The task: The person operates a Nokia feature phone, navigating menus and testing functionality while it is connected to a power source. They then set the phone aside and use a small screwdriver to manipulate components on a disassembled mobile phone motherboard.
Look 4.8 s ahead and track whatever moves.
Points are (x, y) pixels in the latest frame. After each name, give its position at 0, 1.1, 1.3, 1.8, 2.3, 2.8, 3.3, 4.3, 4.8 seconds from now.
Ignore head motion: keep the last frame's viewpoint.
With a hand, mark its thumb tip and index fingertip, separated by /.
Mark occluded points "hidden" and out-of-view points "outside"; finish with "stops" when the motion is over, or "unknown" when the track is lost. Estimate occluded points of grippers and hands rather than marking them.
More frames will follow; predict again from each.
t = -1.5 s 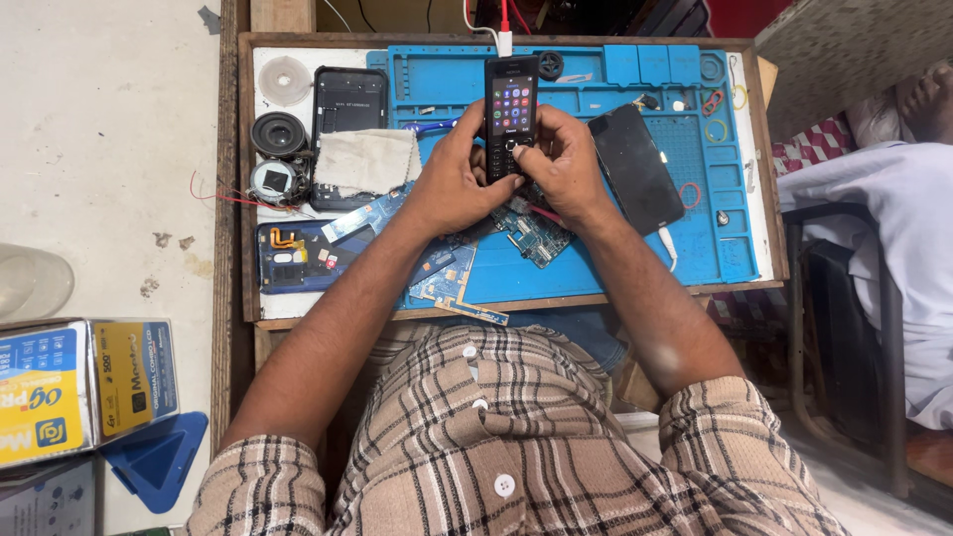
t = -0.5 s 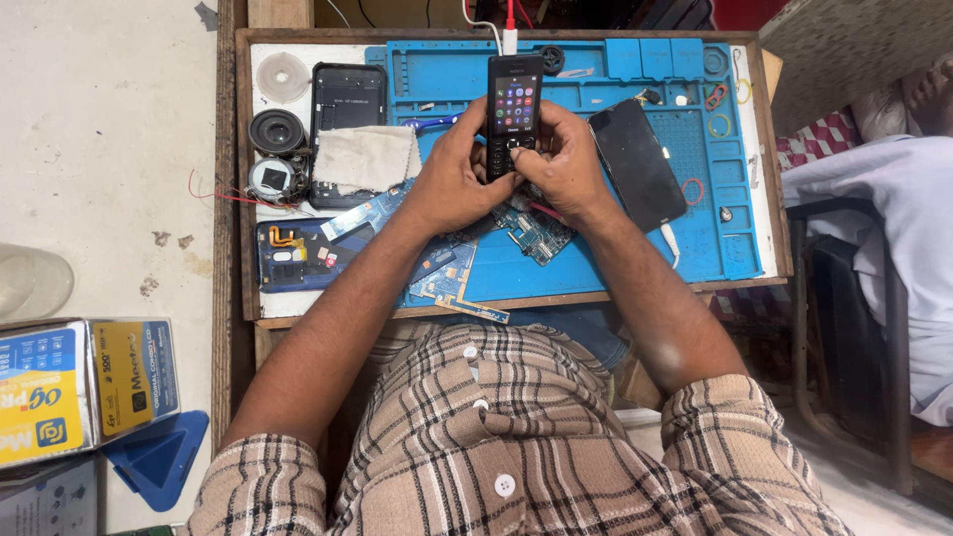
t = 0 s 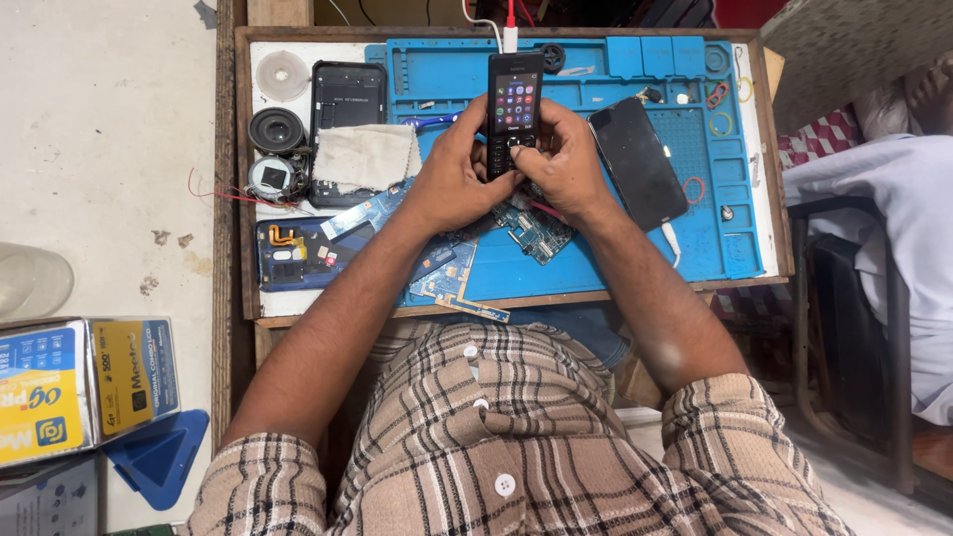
right hand: (517, 152)/(505, 120) (522, 145)/(504, 128) (521, 144)/(506, 129) (518, 147)/(505, 126) (519, 146)/(505, 124) (518, 141)/(501, 129) (521, 143)/(502, 132) (533, 137)/(506, 131) (534, 137)/(506, 132)

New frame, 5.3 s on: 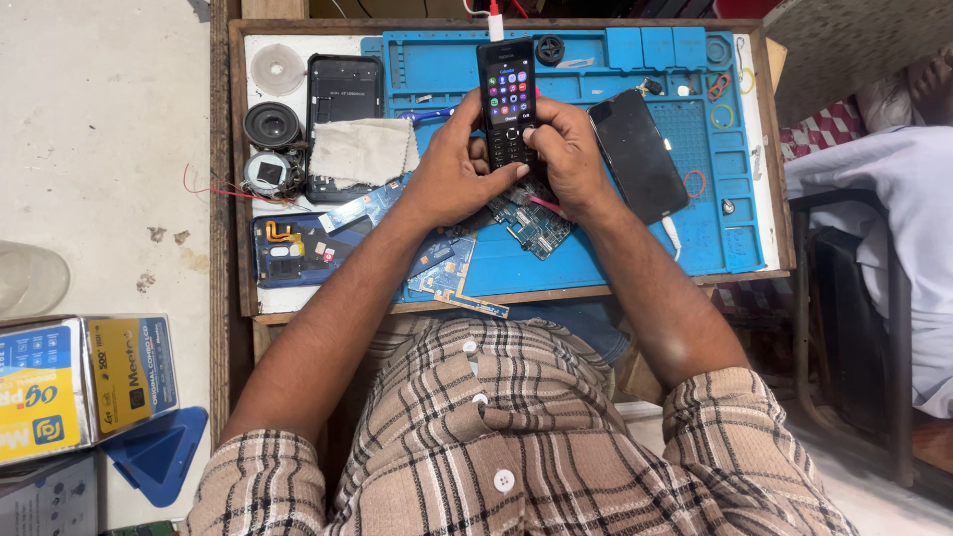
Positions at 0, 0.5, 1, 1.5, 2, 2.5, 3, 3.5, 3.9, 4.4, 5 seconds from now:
black Nokia feature phone: (509, 106) (513, 107) (513, 108) (514, 108) (516, 109) (523, 94) stops
left hand: (521, 171)/(503, 86) (520, 176)/(507, 90) (524, 178)/(505, 86) (524, 177)/(504, 84) (523, 177)/(506, 85) (519, 156)/(497, 68) (510, 147)/(504, 82) stops
right hand: (532, 133)/(504, 127) (519, 138)/(503, 125) (521, 138)/(503, 129) (521, 137)/(504, 128) (522, 138)/(505, 127) (521, 124)/(507, 104) stops

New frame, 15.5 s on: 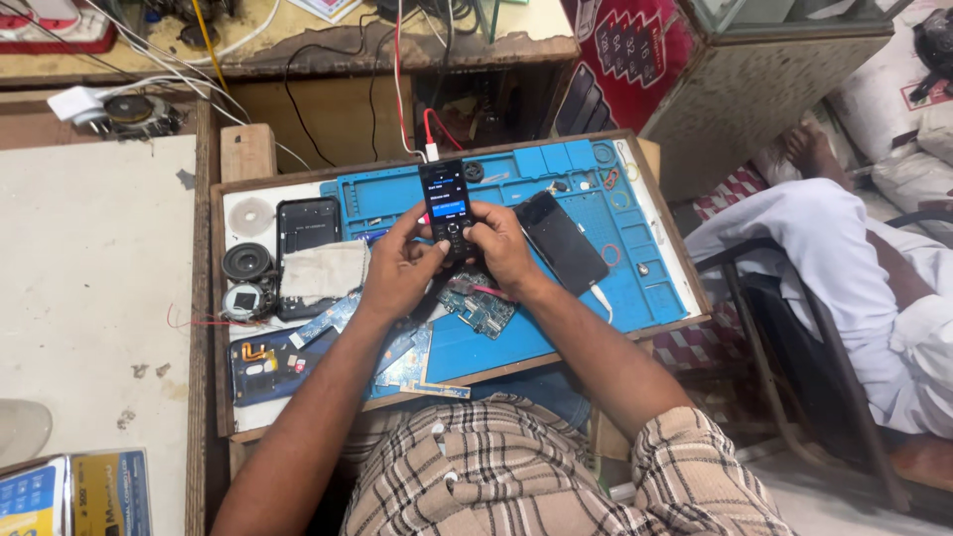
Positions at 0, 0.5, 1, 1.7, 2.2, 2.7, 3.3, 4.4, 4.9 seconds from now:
black Nokia feature phone: (448, 211) (452, 215) (444, 210) (415, 220) (421, 226) (423, 229) (420, 232) (427, 228) (426, 208)
left hand: (444, 247)/(432, 199) (447, 250)/(434, 202) (442, 247)/(428, 200) (406, 226)/(429, 203) (423, 232)/(428, 203) (447, 250)/(419, 210) (436, 245)/(414, 207) (434, 247)/(434, 209) (442, 217)/(432, 184)
right hand: (467, 227)/(444, 217) (470, 229)/(444, 219) (465, 230)/(443, 218) (450, 275)/(429, 221) (453, 273)/(436, 229) (449, 273)/(437, 225) (460, 274)/(433, 231) (459, 262)/(444, 228) (443, 226)/(436, 200)

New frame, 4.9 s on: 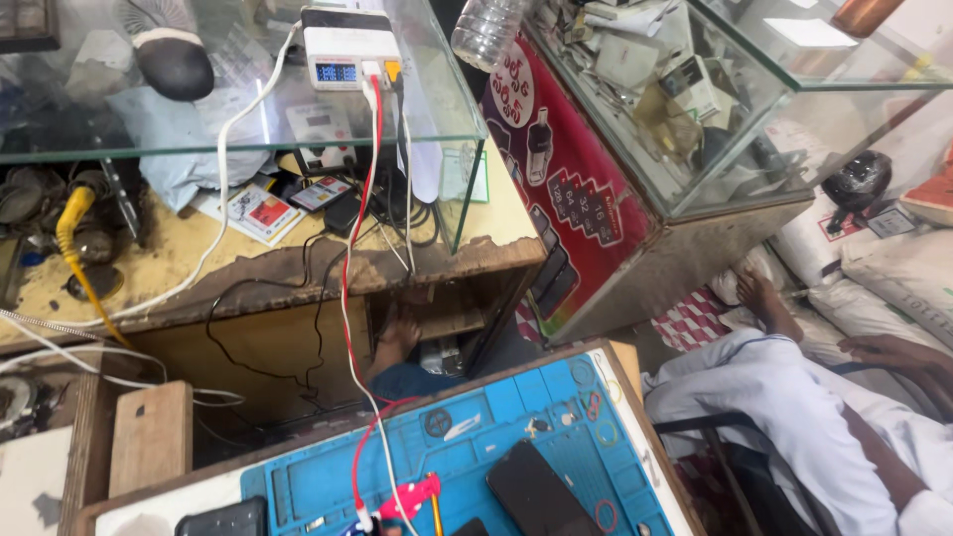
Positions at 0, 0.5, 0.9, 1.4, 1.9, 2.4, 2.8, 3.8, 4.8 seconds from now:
black Nokia feature phone: outside outside (394, 519) (331, 502) outside (361, 518) (362, 525) outside outside
large smartphone in a clear case: hidden hidden hidden hidden hidden hidden outside (582, 282) (568, 305)
left hand: (414, 523)/(398, 455) (421, 499)/(400, 434) outside/(378, 486) outside/(332, 491) outside/(312, 520) outside/(354, 493) outside/(351, 487) outside/(360, 497) outside/(360, 499)

